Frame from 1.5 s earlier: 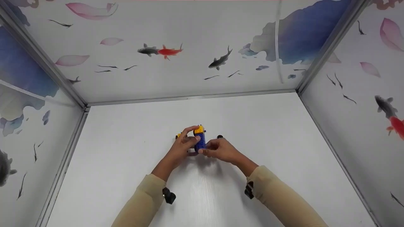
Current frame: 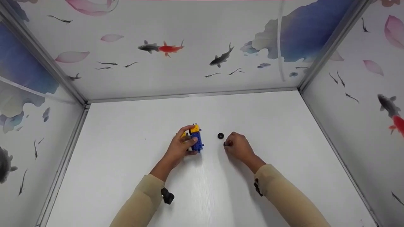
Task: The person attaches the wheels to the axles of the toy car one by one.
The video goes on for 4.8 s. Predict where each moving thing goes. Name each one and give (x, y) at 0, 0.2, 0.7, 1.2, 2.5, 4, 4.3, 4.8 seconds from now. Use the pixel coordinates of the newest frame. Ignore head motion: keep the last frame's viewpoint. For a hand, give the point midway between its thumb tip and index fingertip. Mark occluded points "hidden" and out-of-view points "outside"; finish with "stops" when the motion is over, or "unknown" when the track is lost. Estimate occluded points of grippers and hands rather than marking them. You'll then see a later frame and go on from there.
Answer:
small black toy wheel: (227, 144) (226, 140) (212, 133) (208, 132) (206, 131) stops
small black toy wheel: (220, 136) (220, 136) hidden hidden hidden (225, 142) (221, 143) (211, 142)
right hand: (228, 147) (226, 143) (214, 135) (209, 132) (208, 132) (225, 143) (221, 145) (212, 145)

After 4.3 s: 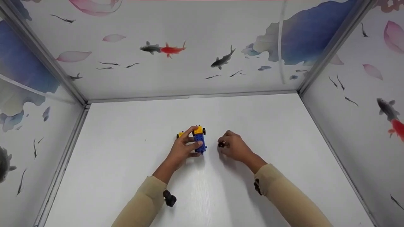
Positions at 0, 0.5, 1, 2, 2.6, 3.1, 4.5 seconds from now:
small black toy wheel: (221, 144) (212, 144) (210, 144) (207, 145) (208, 146) (208, 148) (212, 149)
right hand: (221, 146) (213, 146) (210, 146) (208, 147) (208, 142) (204, 140) (208, 141)

